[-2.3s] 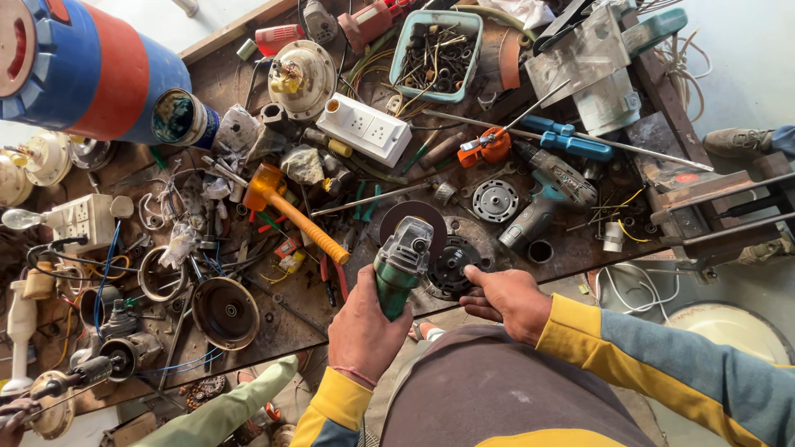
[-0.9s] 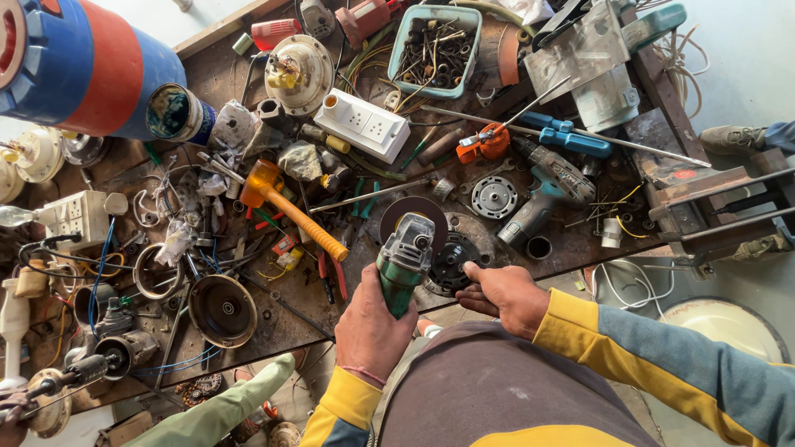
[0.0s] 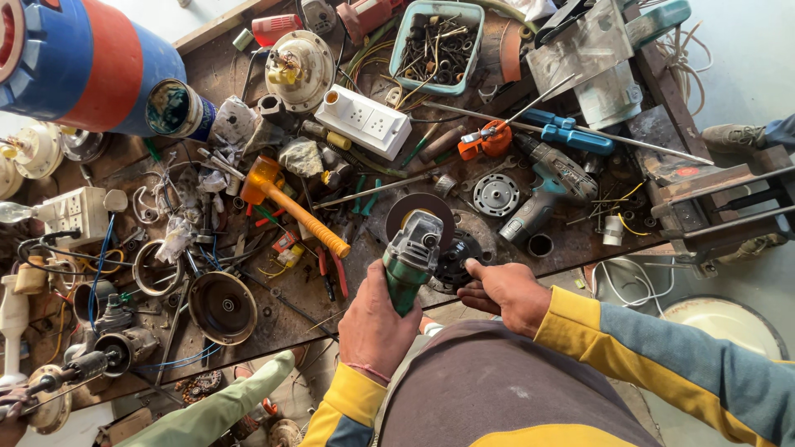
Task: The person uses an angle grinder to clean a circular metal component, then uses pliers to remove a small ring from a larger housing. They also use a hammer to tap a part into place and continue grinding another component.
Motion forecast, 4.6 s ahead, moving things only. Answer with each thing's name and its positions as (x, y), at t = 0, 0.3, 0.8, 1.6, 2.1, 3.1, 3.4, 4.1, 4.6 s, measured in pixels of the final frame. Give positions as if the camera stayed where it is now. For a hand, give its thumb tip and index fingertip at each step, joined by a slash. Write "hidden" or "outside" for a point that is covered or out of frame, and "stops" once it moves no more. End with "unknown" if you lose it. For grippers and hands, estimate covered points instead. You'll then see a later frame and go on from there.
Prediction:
green angle grinder: (409, 258) (388, 251) (392, 226) (395, 266) stops
left hand: (417, 300)/(383, 260) (413, 282)/(380, 254) (423, 248)/(395, 219) (401, 310)/(370, 270) (406, 310)/(372, 267) stops

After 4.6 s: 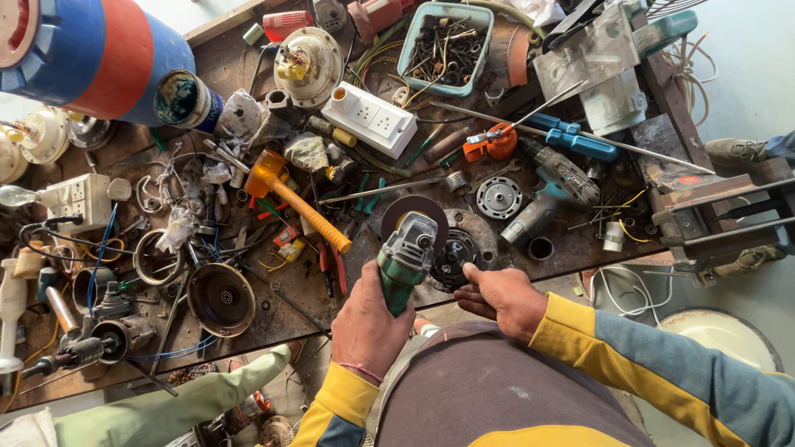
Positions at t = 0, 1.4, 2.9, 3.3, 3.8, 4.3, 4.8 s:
green angle grinder: (404, 260) (268, 288) (257, 275) (265, 267) (243, 277) stops
black round motor end cover: (453, 257) (444, 261) (444, 261) (444, 261) (444, 261) (436, 236) (443, 228)
left hand: (410, 303)/(377, 262) (260, 275)/(301, 259) (272, 283)/(258, 279) (278, 273)/(259, 267) (317, 285)/(301, 264) (450, 264)/(409, 196) (455, 259)/(424, 193)
right hand: (467, 268)/(464, 280) (332, 368)/(348, 341) (515, 361)/(501, 361) (515, 295)/(499, 301) (481, 276)/(481, 284) (533, 296)/(522, 304) (525, 302)/(509, 305)

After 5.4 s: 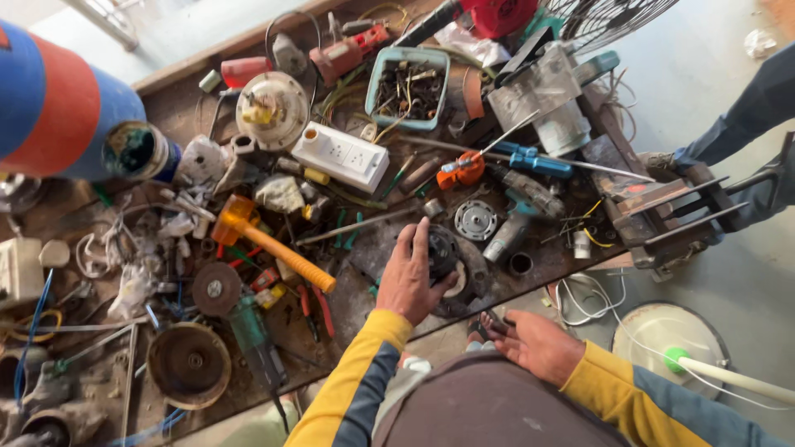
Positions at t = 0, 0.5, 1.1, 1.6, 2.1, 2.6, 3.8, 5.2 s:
black round motor end cover: (436, 253) (426, 246) (423, 281) (496, 300) (523, 313) (538, 328) (541, 369) (437, 269)
grey metal flange housing: (460, 279) (460, 279) (460, 279) (460, 279) (454, 272) (455, 272) (453, 275) (437, 266)
left hand: (459, 277)/(425, 216) (445, 260)/(406, 217) (385, 263)/(426, 270) (394, 284)/(401, 282) (417, 292)/(428, 276) (422, 283)/(419, 283) (422, 278)/(426, 274) (406, 317)/(396, 302)
right hand: (512, 313)/(496, 320) (512, 312)/(500, 316) (453, 281)/(451, 290) (512, 314)/(502, 321) (539, 334)/(528, 338) (551, 352)/(541, 356) (552, 396)/(537, 398) (428, 304)/(429, 304)

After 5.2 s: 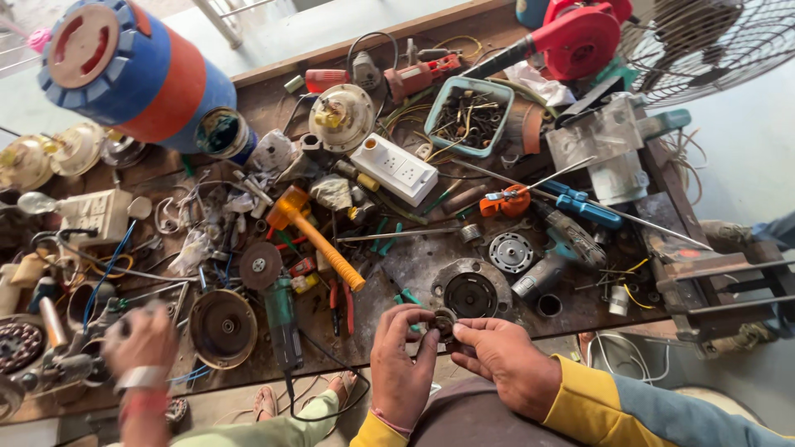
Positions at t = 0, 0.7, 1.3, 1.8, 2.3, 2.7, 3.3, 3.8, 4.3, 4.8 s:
small metal retainer ring: (443, 324) (437, 314) (473, 323) (445, 320) (423, 331) (423, 333) (438, 324) (505, 349) (509, 329) (482, 340)
small round metal bushing: hidden (388, 294) (417, 300) hidden hidden hidden hidden (458, 302) hidden hidden
left hand: (435, 333)/(428, 317) (382, 304)/(383, 291) (404, 294)/(414, 286) (425, 323)/(428, 321) (402, 335)/(405, 334) (402, 339)/(401, 342) (398, 322)/(398, 319) (460, 308)/(467, 287) (419, 301)/(402, 296) (422, 311)/(393, 292)
right hand: (458, 327)/(459, 327) (454, 319)/(448, 324) (487, 328)/(480, 332) (455, 325)/(454, 328) (432, 334)/(436, 337) (433, 336)/(435, 341) (441, 331)/(440, 339) (509, 354)/(500, 360) (515, 333)/(505, 345) (491, 342)/(482, 352)

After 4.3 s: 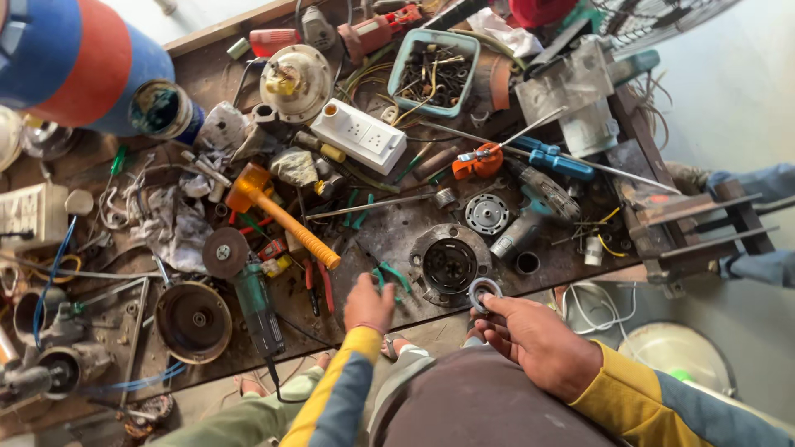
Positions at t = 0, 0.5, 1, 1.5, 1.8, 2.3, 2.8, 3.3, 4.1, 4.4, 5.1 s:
green-handled needle-nose pliers: (384, 271) (362, 262) (352, 303) (351, 314) (353, 312) (357, 323) (344, 328) (346, 314) (350, 330) (341, 332) (351, 326)
small metal retainer ring: (484, 294) (458, 308) (427, 304) (401, 297) (397, 293) (411, 288) (412, 299) (405, 287) (416, 300) (413, 308) (417, 307)
left hand: (391, 276)/(373, 273) (397, 286)/(364, 270) (353, 325)/(354, 316) (339, 343)/(343, 318) (340, 339)/(343, 319) (338, 349)/(339, 343) (324, 359)/(327, 351) (331, 348)/(341, 340) (329, 364)/(334, 354) (320, 360)/(323, 357) (330, 351)/(332, 337)
right hand: (491, 297)/(482, 311) (468, 309)/(459, 320) (434, 312)/(423, 323) (411, 304)/(396, 314) (407, 300)/(391, 308) (410, 294)/(403, 297) (420, 296)/(419, 297) (407, 290)/(404, 293) (420, 303)/(424, 306) (421, 311)/(428, 303) (426, 306)/(420, 317)

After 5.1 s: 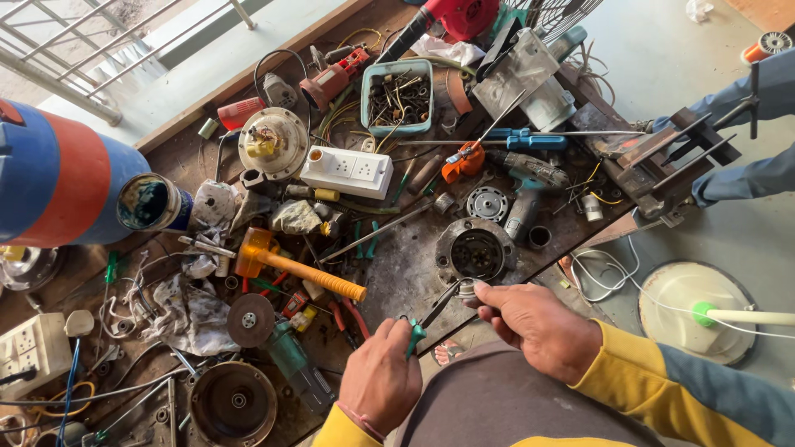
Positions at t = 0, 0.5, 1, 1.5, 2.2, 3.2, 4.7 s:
green-handled needle-nose pliers: (420, 327) (425, 326) (431, 336) (430, 328) (427, 332) (409, 335) (412, 352)
small metal retainer ring: (471, 292) (470, 289) (478, 299) (479, 298) (474, 299) (470, 284) (470, 311)
left hand: (411, 354)/(408, 340) (419, 354)/(415, 337) (425, 358)/(423, 349) (417, 357)/(415, 341) (421, 356)/(425, 341) (398, 361)/(394, 345) (404, 378)/(407, 367)
right hand: (479, 287)/(476, 300) (476, 294)/(474, 302) (479, 292)/(488, 302) (478, 295)/(486, 307) (471, 297)/(474, 303) (472, 286)/(479, 291) (472, 307)/(469, 312)

